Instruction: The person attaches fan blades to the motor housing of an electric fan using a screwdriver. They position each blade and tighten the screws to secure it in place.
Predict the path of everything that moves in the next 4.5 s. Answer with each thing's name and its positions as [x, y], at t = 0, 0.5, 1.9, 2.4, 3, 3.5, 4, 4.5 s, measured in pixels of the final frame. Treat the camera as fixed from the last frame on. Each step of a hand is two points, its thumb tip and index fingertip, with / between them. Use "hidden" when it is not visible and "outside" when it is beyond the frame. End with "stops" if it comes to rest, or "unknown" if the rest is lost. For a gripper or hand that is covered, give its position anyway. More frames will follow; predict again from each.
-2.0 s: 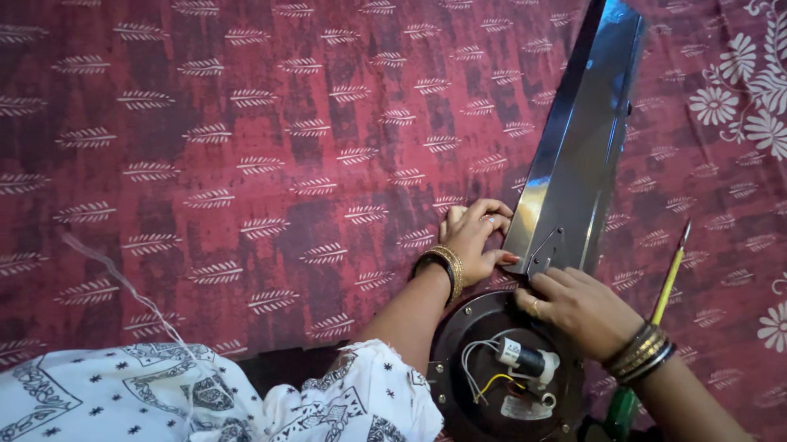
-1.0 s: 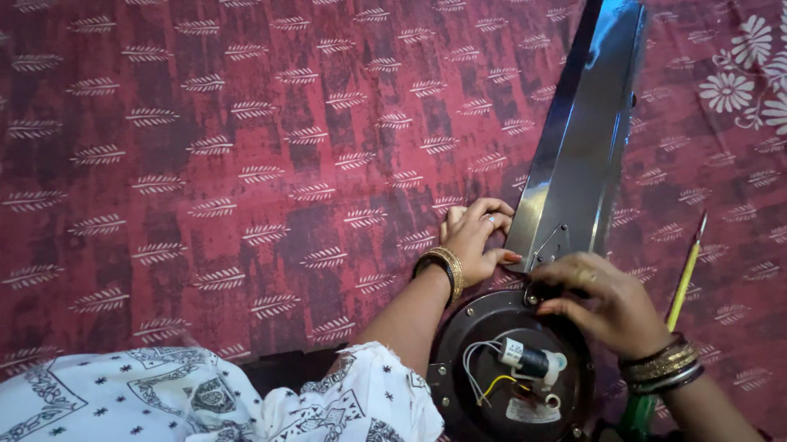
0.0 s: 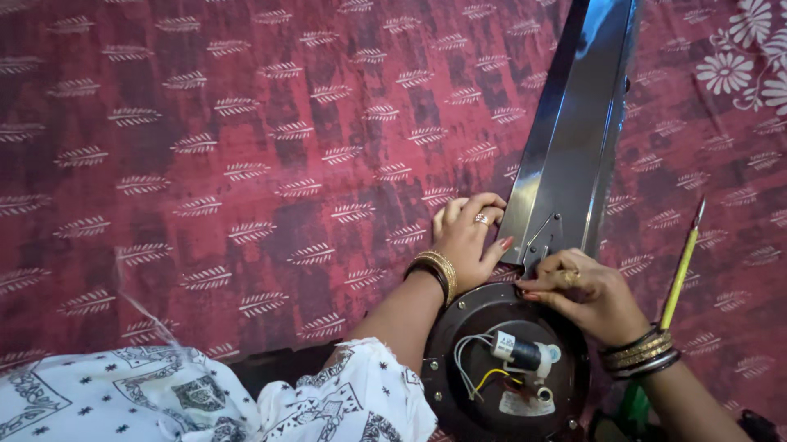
left hand: [508, 245]/[502, 219] [506, 244]/[501, 218] [491, 245]/[500, 202] [488, 247]/[497, 203] stops
right hand: [534, 302]/[525, 281] [531, 302]/[520, 276] [519, 296]/[527, 286] [525, 295]/[516, 280] [529, 294]/[519, 275] [527, 297]/[531, 281] [522, 296]/[527, 284] [529, 294]/[519, 280]

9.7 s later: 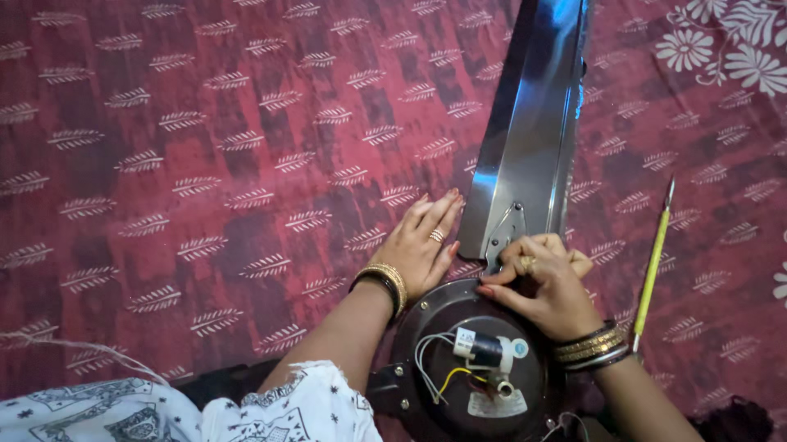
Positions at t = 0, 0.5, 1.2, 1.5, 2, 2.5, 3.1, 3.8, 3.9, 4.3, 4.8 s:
dark brown ceiling fan: [475, 356] [475, 356] [475, 356] [475, 356] [475, 356] [475, 356] [475, 356] [474, 338] [472, 340] [489, 341] [489, 341]
small silver screw: [483, 284] [472, 290] [478, 349] hidden hidden hidden hidden [434, 400] [434, 400] [434, 400] hidden
left hand: [453, 249]/[457, 200] [451, 248]/[455, 201] [433, 271]/[452, 216] [369, 355]/[355, 290] outside/[303, 379] outside/[310, 373] outside/[315, 385] outside/[352, 403] [313, 437]/[352, 402] outside/[360, 400] outside/[371, 402]
right hand: [485, 296]/[489, 281] [478, 293]/[491, 284] [491, 303]/[494, 289] [504, 299]/[492, 277] [506, 277]/[491, 266] [490, 293]/[484, 283] [565, 390]/[584, 369] outside/[547, 422] outside/[547, 423] [548, 389]/[562, 357] [496, 291]/[487, 274]

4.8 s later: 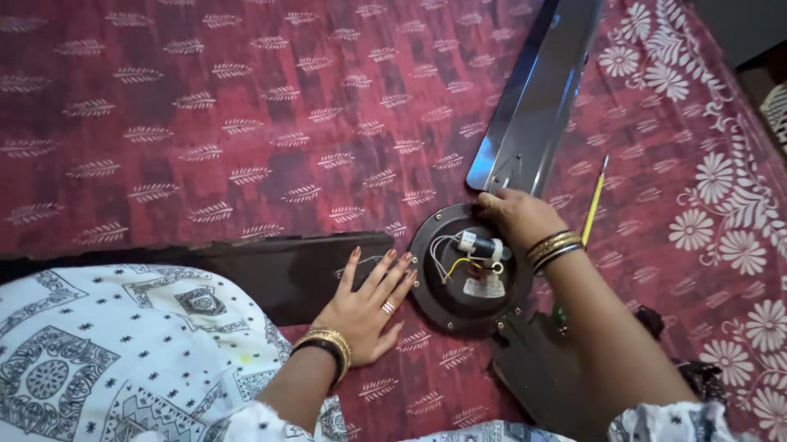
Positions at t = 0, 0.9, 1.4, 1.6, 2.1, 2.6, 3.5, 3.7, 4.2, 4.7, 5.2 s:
dark dotted cloth: [676, 362] [676, 362] [676, 362] [676, 362] [676, 362] [676, 362] [676, 362] [676, 362] [684, 364] [345, 276] [345, 254]
left hand: [400, 327]/[409, 270] [406, 322]/[415, 265] [407, 320]/[417, 262] [406, 319]/[416, 263] [407, 317]/[417, 261] [407, 317]/[417, 262] [405, 317]/[416, 262] [404, 321]/[415, 264] [396, 327]/[409, 269] [264, 298]/[275, 214] [285, 230]/[273, 186]
right hand: [489, 209]/[483, 199] [492, 205]/[487, 200] [484, 200]/[492, 195] [492, 198]/[499, 203] [491, 208]/[495, 201] [494, 209]/[494, 199] [512, 211]/[514, 209] [603, 288]/[624, 276] [690, 393]/[731, 384] [375, 298]/[385, 253] [316, 300]/[334, 244]

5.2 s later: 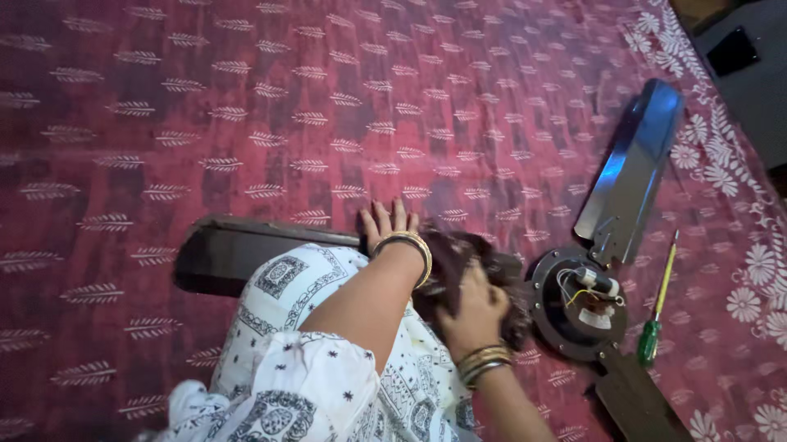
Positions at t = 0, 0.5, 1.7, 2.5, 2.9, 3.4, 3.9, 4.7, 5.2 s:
dark brown ceiling fan: [577, 303] [577, 303] [577, 303] [576, 300] [570, 298] [581, 304] [591, 307] [600, 290] [578, 294]
dark dotted cloth: [473, 276] [633, 419] [518, 406] [508, 387] stops
left hand: [420, 247]/[413, 209] [471, 303]/[482, 243] [519, 323]/[536, 288] [446, 345]/[485, 289] [463, 334]/[487, 300] [478, 322]/[512, 303] [479, 309]/[519, 289] [478, 292]/[512, 276] [471, 321]/[510, 286]
right hand: [438, 313]/[463, 266] [577, 421]/[572, 384] [577, 370]/[568, 363] [595, 386]/[615, 357] [602, 382]/[614, 354] [627, 396]/[629, 360] [642, 400]/[636, 361] [633, 344]/[640, 340] [614, 237]/[613, 236]

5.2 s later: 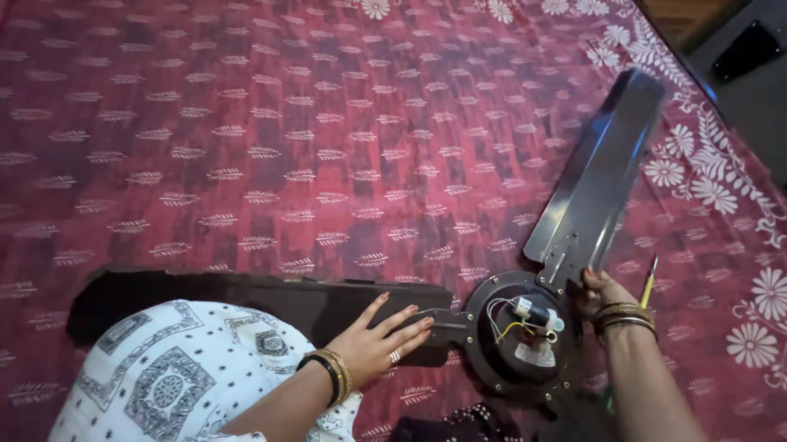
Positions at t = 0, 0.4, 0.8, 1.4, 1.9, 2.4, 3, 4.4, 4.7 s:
yellow screwdriver with green handle: [643, 304] [643, 304] [643, 304] [643, 304] [643, 304] [643, 304] [643, 304] [685, 323] [692, 325]
left hand: [392, 373]/[428, 332] [389, 371]/[426, 331] [389, 371]/[425, 334] [450, 395]/[458, 328] [460, 379]/[465, 322] stops
right hand: [577, 262]/[577, 262] [587, 272]/[589, 264] [576, 280]/[592, 273] [551, 288]/[538, 275] [544, 279]/[541, 270] [564, 292]/[569, 278] [552, 288]/[564, 287] [781, 365]/[714, 317] outside/[734, 321]

